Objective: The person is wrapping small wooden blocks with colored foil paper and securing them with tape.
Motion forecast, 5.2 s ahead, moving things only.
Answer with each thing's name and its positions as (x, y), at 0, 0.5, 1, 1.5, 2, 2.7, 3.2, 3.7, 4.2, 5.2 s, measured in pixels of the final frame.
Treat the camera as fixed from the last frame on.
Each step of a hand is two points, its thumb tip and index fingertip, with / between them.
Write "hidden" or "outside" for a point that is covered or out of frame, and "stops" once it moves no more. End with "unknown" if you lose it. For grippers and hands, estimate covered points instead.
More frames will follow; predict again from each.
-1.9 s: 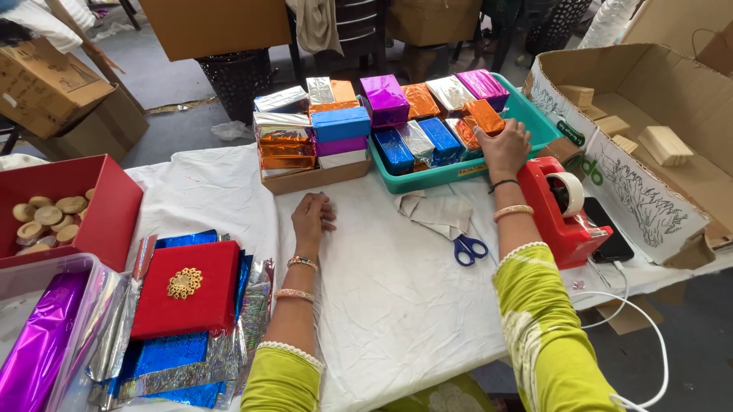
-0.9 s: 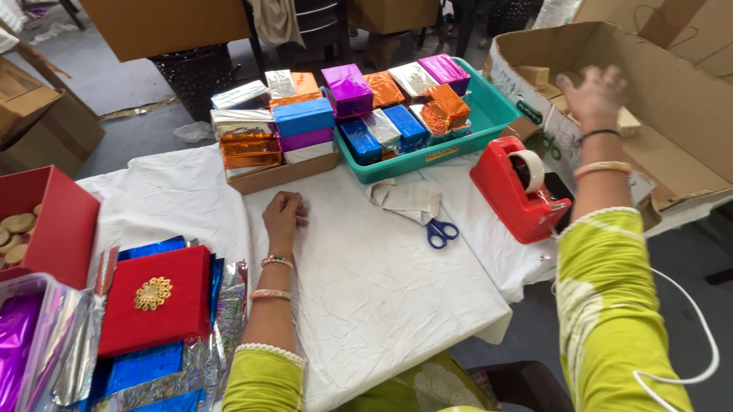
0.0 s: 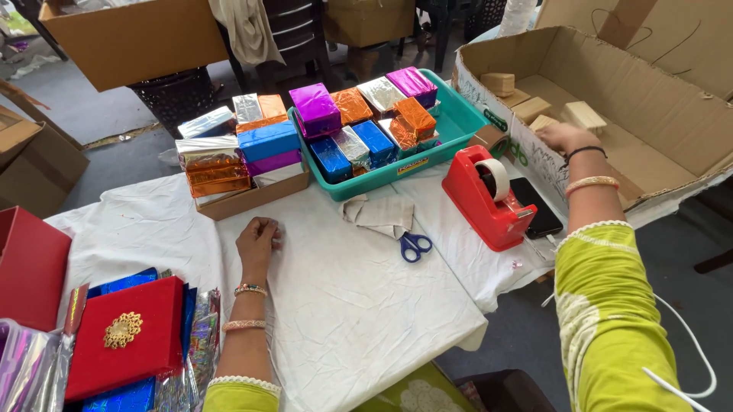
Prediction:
ribbed wooden box with swivel lid: hidden hidden hidden hidden hidden hidden (534, 83) (341, 182) (313, 231) (327, 238)
off-white wiping cloth: (380, 214) (380, 214) (380, 214) (380, 214) (380, 214) (380, 214) (380, 214) (380, 214) (380, 214) (365, 222)
left hand: (273, 222)/(276, 224) (277, 221)/(279, 222) (282, 227)/(283, 227) (281, 227)/(282, 226) (282, 229)/(283, 228) (283, 227)/(283, 226) (282, 228)/(283, 228) (276, 217)/(286, 216) (309, 249)/(295, 216) (320, 261)/(310, 221)
right hand: (534, 134)/(545, 139) (541, 127)/(549, 110) (518, 130)/(518, 109) (542, 133)/(553, 132) (588, 154)/(593, 149) (539, 158)/(546, 162) (536, 97)/(560, 87) (358, 189)/(350, 165) (319, 241)/(317, 218) (350, 221)/(358, 205)

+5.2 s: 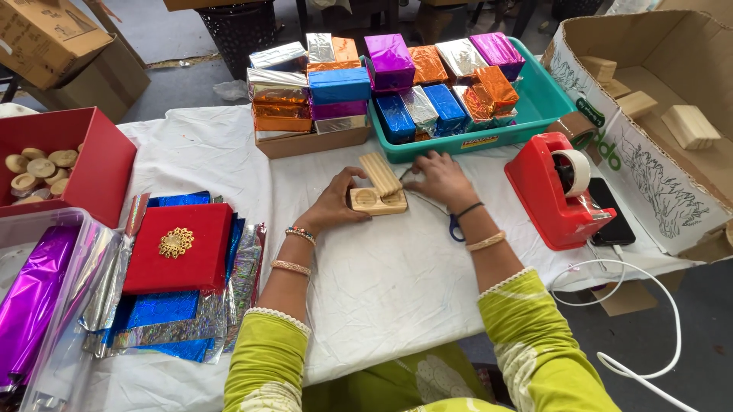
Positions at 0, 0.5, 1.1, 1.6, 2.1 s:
ribbed wooden box with swivel lid: (379, 197) (370, 185) (370, 192) (379, 196) (371, 197)
off-white wiping cloth: (421, 189) (376, 194) (397, 189) (468, 170) (461, 174)
right hand: (405, 185)/(417, 169) (372, 190)/(373, 190) (385, 197)/(383, 194) (416, 168)/(420, 163) (375, 189)/(388, 169)

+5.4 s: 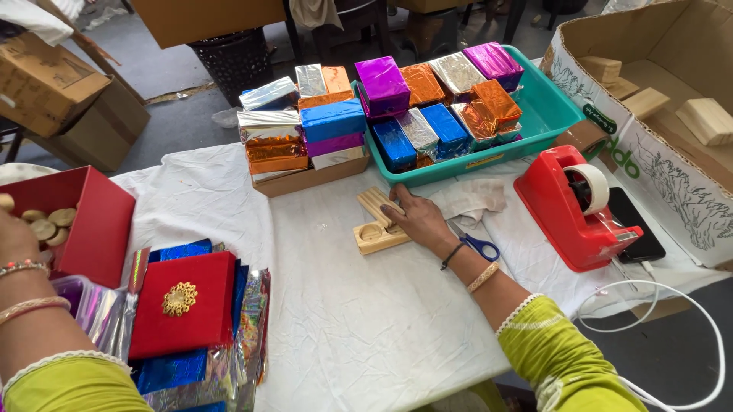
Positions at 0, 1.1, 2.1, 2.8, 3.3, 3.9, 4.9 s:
small round wooden cup: hidden (352, 213) (373, 225) (385, 236) hidden hidden hidden
right hand: (383, 208)/(394, 200) (389, 204)/(389, 196) (381, 214)/(382, 208) (391, 204)/(393, 196) (391, 214)/(395, 200) (399, 239)/(386, 202) (389, 251)/(376, 214)

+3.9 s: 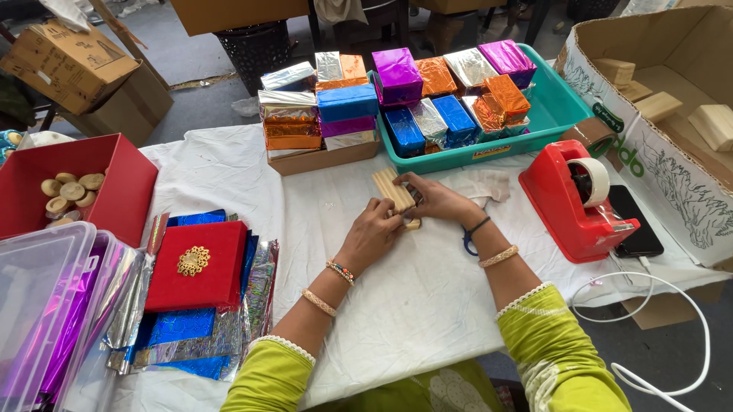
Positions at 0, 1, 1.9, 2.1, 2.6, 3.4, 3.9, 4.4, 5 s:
ribbed wooden box with swivel lid: (396, 201) (385, 211) (382, 205) (379, 203) (371, 200) (386, 202) stops
left hand: (403, 227)/(398, 220) (382, 229)/(372, 197) (242, 288)/(222, 279) (201, 342)/(181, 327) (194, 330)/(181, 324) (171, 312)/(166, 312) (176, 313)/(163, 313) (166, 307)/(163, 303) (160, 314)/(159, 309)
right hand: (404, 218)/(394, 183) (394, 230)/(384, 194) (385, 226)/(380, 197) (382, 224)/(378, 194) (362, 227)/(350, 195) (190, 289)/(177, 263) (188, 295)/(182, 267) (190, 304)/(182, 268) (190, 297)/(187, 266)

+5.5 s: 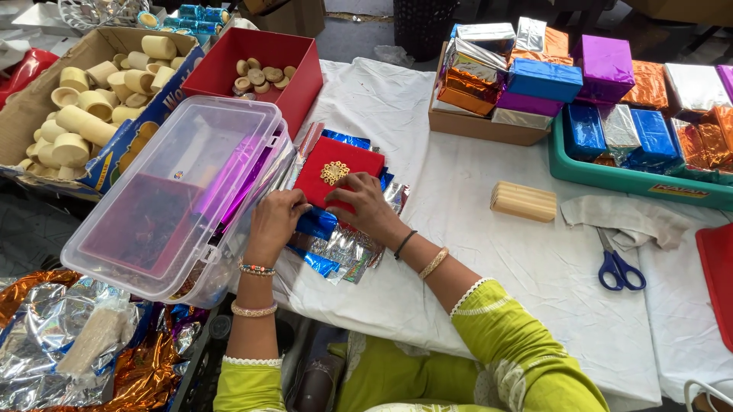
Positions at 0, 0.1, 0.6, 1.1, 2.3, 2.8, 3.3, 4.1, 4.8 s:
blue and silver foil sheet: hidden hidden (308, 217) (316, 224) (351, 168) (456, 93) (531, 153) (517, 182) (498, 200)
red velvet box with gold ornament: (336, 174) (336, 174) (336, 174) (336, 174) (336, 174) (354, 181) (351, 184) (354, 173) (354, 173)
left hand: (311, 205)/(300, 203) (310, 203)/(299, 201) (303, 196)/(294, 197) (313, 213)/(306, 208) (330, 232)/(302, 209) (385, 219)/(381, 195) (409, 231)/(419, 202) (488, 182)/(488, 177) (467, 182)/(456, 162)
right hand: (329, 211)/(330, 198) (327, 214)/(329, 199) (330, 227)/(326, 188) (325, 218)/(324, 197) (396, 138)/(393, 135) (522, 96)/(515, 97) (595, 145)/(583, 136) (554, 189)/(564, 163) (541, 194)/(548, 178)

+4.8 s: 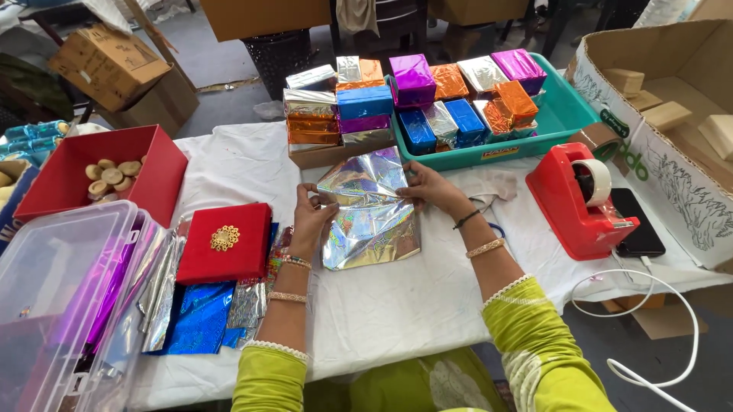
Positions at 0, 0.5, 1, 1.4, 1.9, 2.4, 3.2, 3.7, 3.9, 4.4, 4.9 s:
ribbed wooden box with swivel lid: (410, 199) (414, 194) (443, 151) (388, 172) (370, 207) (369, 209) (367, 201) hidden hidden hidden hidden
blue and silver foil sheet: (369, 209) (369, 220) (375, 225) (374, 222) (373, 224) (374, 223) (366, 204) (366, 196) stops
left hand: (337, 204)/(321, 190) (338, 212)/(320, 188) (341, 215)/(340, 191) (345, 212)/(339, 181) (342, 221)/(334, 186) (342, 227)/(336, 194) (323, 203)/(322, 200) (326, 193)/(322, 196) (330, 196)/(321, 195) (317, 204)/(312, 190) (369, 214)/(358, 189)
right hand: (398, 191)/(400, 175) (406, 213)/(399, 178) (452, 180)/(452, 146) (403, 197)/(396, 161) (382, 221)/(378, 190) (382, 225)/(376, 195) (396, 174)/(380, 187) (383, 197)/(393, 176) (383, 191)/(392, 184) (384, 187)/(396, 186) (386, 185)/(395, 182)

